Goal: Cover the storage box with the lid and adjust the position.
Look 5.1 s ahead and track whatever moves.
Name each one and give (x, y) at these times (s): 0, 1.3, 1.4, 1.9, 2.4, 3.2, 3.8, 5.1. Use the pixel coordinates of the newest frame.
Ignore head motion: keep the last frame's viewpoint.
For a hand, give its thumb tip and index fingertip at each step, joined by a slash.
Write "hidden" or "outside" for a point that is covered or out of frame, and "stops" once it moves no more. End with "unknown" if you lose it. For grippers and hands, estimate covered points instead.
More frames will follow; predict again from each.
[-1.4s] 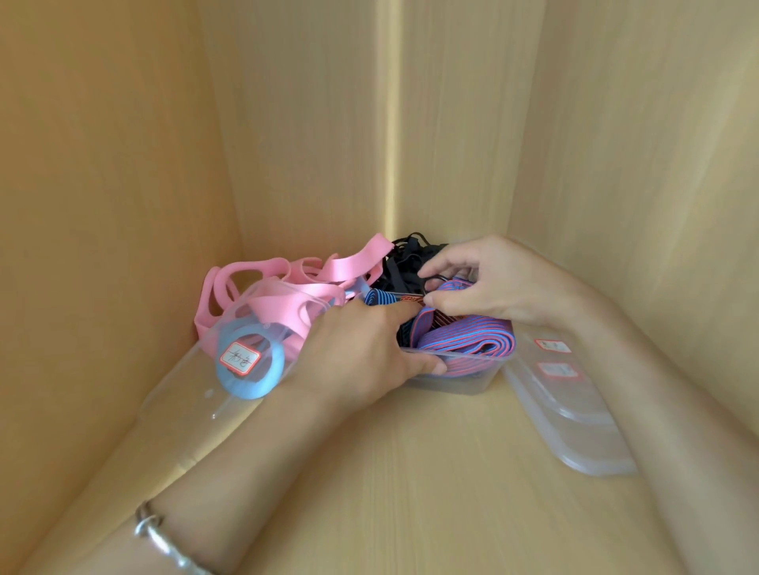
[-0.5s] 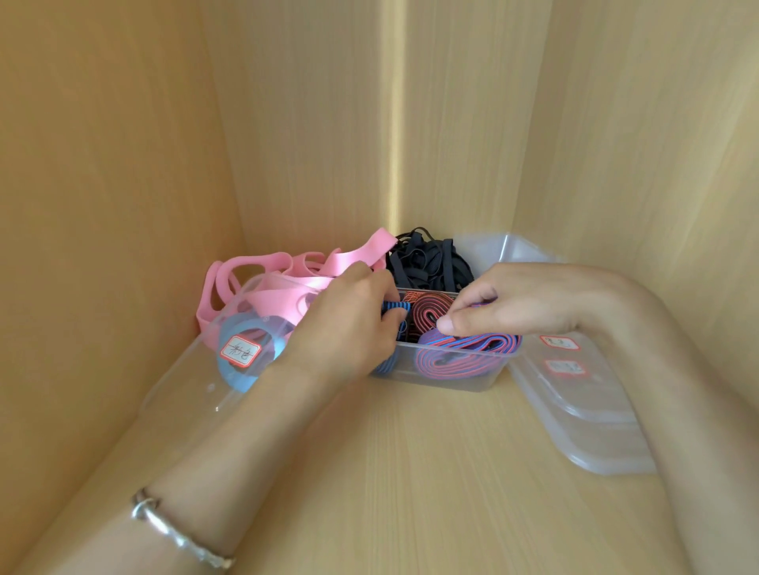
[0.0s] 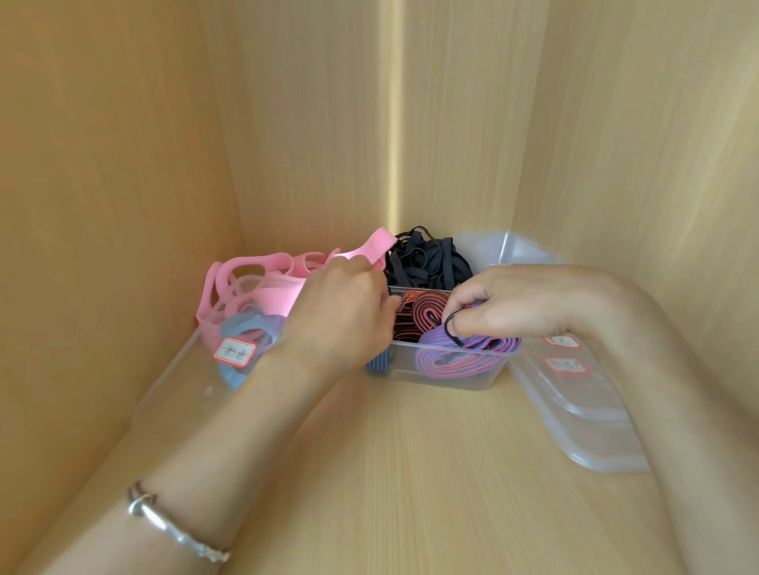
purple striped rolled band: (463, 353) (459, 303) (461, 304) (463, 304) (455, 244) (408, 240) (392, 245) (372, 241)
blue and black striped rolled band: (381, 356) (389, 338) stops
left hand: (388, 291)/(368, 304) (445, 298)/(422, 240) (441, 306)/(419, 240) (452, 317)/(419, 229) (443, 256)/(434, 229) (419, 230)/(419, 215) (403, 234)/(391, 220) (377, 223)/(387, 233)
right hand: (444, 326)/(438, 338) (452, 257)/(440, 246) (452, 256)/(440, 245) (454, 258)/(441, 250) (480, 187)/(473, 181) (433, 217)/(427, 204) (421, 225)/(407, 219) (387, 253)/(378, 240)

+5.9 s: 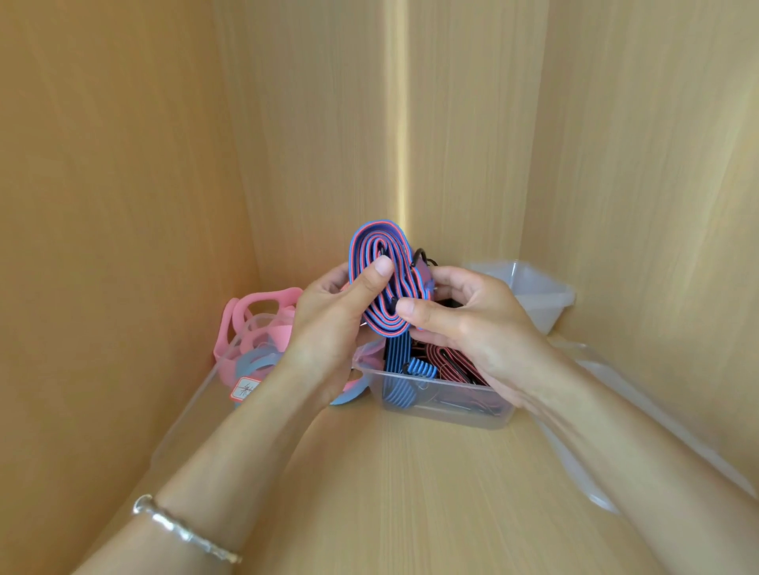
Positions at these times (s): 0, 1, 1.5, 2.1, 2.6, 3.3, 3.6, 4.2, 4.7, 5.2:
purple striped rolled band: (384, 277) (353, 300) (356, 303) (387, 289) (475, 323) (458, 360) (453, 369) (448, 378) stops
blue and black striped rolled band: (402, 375) (402, 375) (402, 375) (402, 375) (402, 375) (389, 362) (389, 362) (389, 364) (390, 350) (388, 341)
left hand: (392, 266)/(403, 267) (317, 223)/(356, 268) (300, 236)/(332, 258) (354, 262)/(355, 247) (451, 311)/(444, 330) (396, 327)/(399, 342) (392, 321)/(395, 336) (388, 327)/(403, 319) (382, 349)/(408, 303) (384, 364)/(392, 314)
right hand: (393, 304)/(399, 276) (388, 321)/(386, 287) (358, 333)/(363, 272) (376, 331)/(378, 301) (485, 296)/(482, 321) (458, 329)/(464, 362) (457, 341)/(480, 376) (457, 363)/(484, 376) stops

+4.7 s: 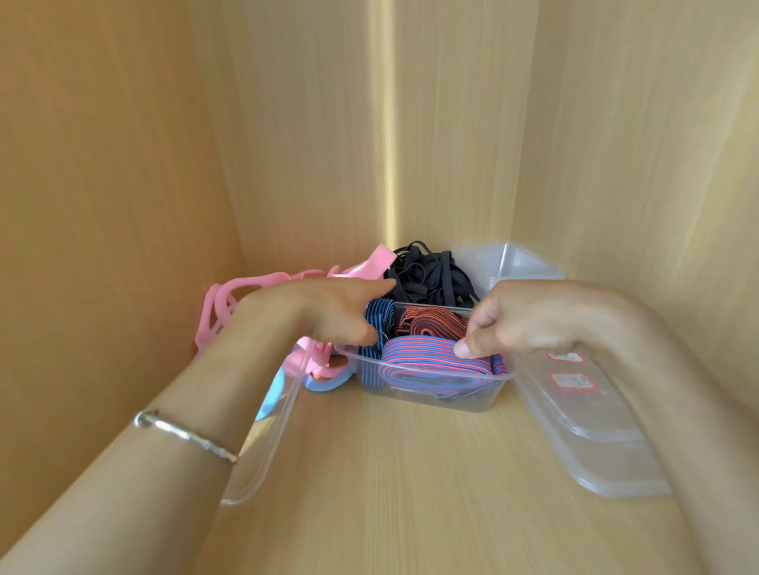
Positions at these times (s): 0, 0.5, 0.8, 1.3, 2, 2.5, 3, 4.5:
purple striped rolled band: (435, 363) (438, 367) (437, 368) (438, 372) (434, 370) (430, 373) (437, 372) (435, 394)
blue and black striped rolled band: (377, 334) (375, 326) (381, 331) (375, 350) (373, 368) (373, 357) (376, 362) (371, 402)
clear lid with label: (255, 433) (255, 433) (255, 433) (255, 433) (255, 433) (255, 433) (255, 433) (294, 251)
left hand: (369, 334)/(396, 286) (371, 349)/(379, 298) (386, 359)/(376, 293) (368, 350)/(391, 333) (389, 360)/(380, 338) (385, 348)/(382, 332) (395, 347)/(382, 334) (307, 314)/(344, 245)
right hand: (445, 350)/(473, 364) (445, 348)/(476, 363) (444, 351)/(468, 363) (441, 352)/(469, 360) (437, 354)/(451, 334) (427, 344)/(397, 358) (436, 344)/(392, 330) (368, 375)/(341, 346)

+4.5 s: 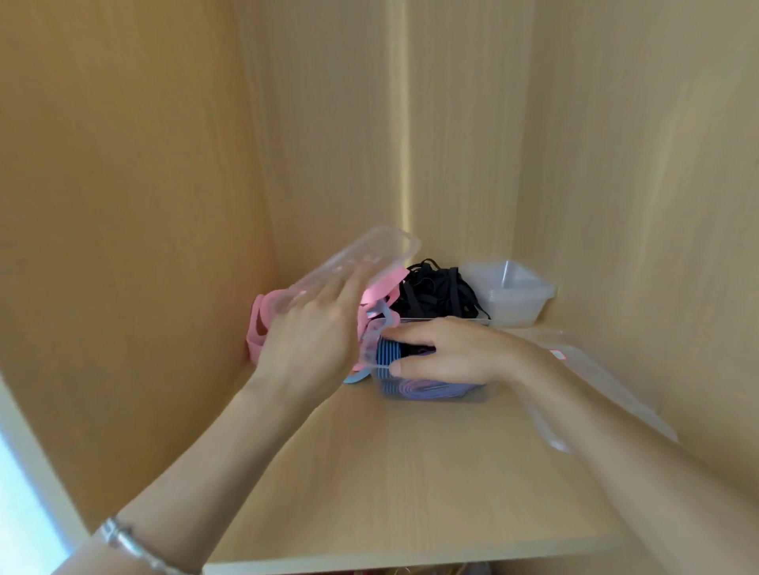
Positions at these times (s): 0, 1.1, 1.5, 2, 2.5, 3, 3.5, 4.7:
blue and black striped rolled band: (389, 362) (389, 362) (389, 362) (389, 362) (389, 362) (389, 362) (393, 406) (164, 464)
red and black striped rolled band: (437, 327) (437, 327) (437, 327) (437, 327) (437, 327) hidden hidden (187, 423)
clear plastic storage box: (433, 370) (433, 370) (433, 370) (433, 370) (433, 370) (439, 374) (435, 383) (222, 436)
clear lid with label: (347, 270) (436, 344) (434, 346) (437, 343) (438, 344) (436, 347) (433, 358) (212, 411)
left hand: (347, 314)/(372, 265) (434, 334)/(427, 311) (433, 334)/(428, 324) (442, 329)/(428, 314) (441, 328)/(429, 312) (423, 326)/(419, 340) (439, 344)/(421, 347) (308, 402)/(289, 361)
right hand: (389, 364)/(368, 342) (459, 321)/(448, 315) (460, 321)/(446, 314) (457, 313)/(444, 315) (459, 311)/(443, 322) (433, 328)/(423, 328) (437, 326)/(428, 346) (307, 363)/(291, 371)

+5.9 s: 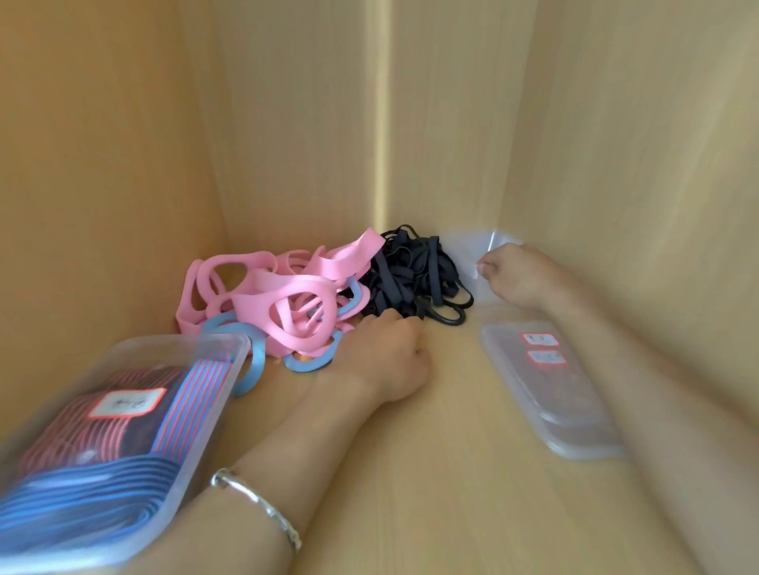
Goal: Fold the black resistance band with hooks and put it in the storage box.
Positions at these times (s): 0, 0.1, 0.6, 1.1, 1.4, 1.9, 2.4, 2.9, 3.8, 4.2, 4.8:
empty clear plastic box: (486, 266) (488, 265) (485, 262) (450, 221) (395, 369) (400, 381) (389, 381) stops
pink and blue rubber resistance bands: (282, 303) (282, 303) (282, 303) (282, 303) (282, 303) (282, 303) (282, 303) (269, 274) (307, 290) (292, 301) (298, 307)
black resistance band with hooks: (412, 275) (412, 275) (412, 275) (412, 275) (412, 275) (412, 275) (405, 253) (421, 267) (418, 272) (403, 238) (403, 238)
left hand: (417, 346)/(417, 325) (417, 347)/(416, 326) (418, 346)/(418, 322) (413, 275)/(412, 257) (386, 250)/(383, 238) (397, 353)/(381, 340) (395, 295)/(388, 295) (367, 275)/(367, 269) (373, 265)/(363, 259) (271, 270)/(251, 272) (237, 293)/(225, 305)
right hand: (486, 264)/(496, 283) (490, 265)/(484, 288) (500, 262)/(498, 271) (486, 216)/(509, 227) (455, 343)/(489, 343) (421, 312)/(442, 342) (401, 302)/(416, 301) (402, 204)/(405, 216) (393, 241)/(408, 251) (328, 286)/(324, 207) (285, 332)/(274, 272)

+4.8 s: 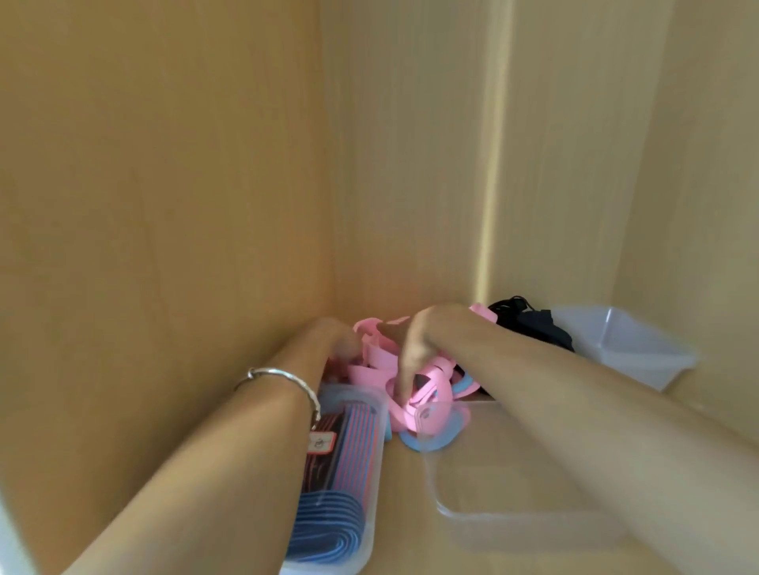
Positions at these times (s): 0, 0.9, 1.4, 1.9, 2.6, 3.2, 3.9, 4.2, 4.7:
blue and black striped rolled band: (324, 526) (324, 526) (324, 526) (343, 494) (298, 416) (331, 362) stops
red and black striped rolled band: (320, 460) (320, 460) (320, 460) (315, 416) (312, 387) (336, 338) stops
clear plastic storage box: (336, 480) (336, 480) (336, 480) (333, 481) (313, 401) (335, 352) stops
clear lid with label: (328, 459) (328, 459) (328, 459) (325, 464) (313, 385) (339, 338) stops
pink and blue rubber resistance bands: (413, 379) (437, 356) (431, 375) (441, 361) (442, 357) (448, 359) (471, 358) (484, 353) (484, 353)
black resistance band with hooks: (530, 326) (530, 326) (530, 326) (530, 326) (530, 326) (530, 326) (562, 359) (563, 356) (576, 325)
left hand: (353, 360)/(346, 372) (431, 313)/(441, 313) (361, 341)/(356, 340) (389, 415)/(372, 355) (385, 371)/(363, 347) (393, 306)/(392, 317) (494, 335)/(492, 345) (536, 394)/(538, 397) (542, 311)/(523, 256)
right hand: (400, 404)/(383, 339) (456, 332)/(452, 324) (379, 381)/(366, 345) (382, 382)/(339, 359) (400, 355)/(413, 335) (406, 347)/(404, 323) (541, 329)/(549, 316) (562, 350)/(573, 347) (545, 224)/(538, 238)

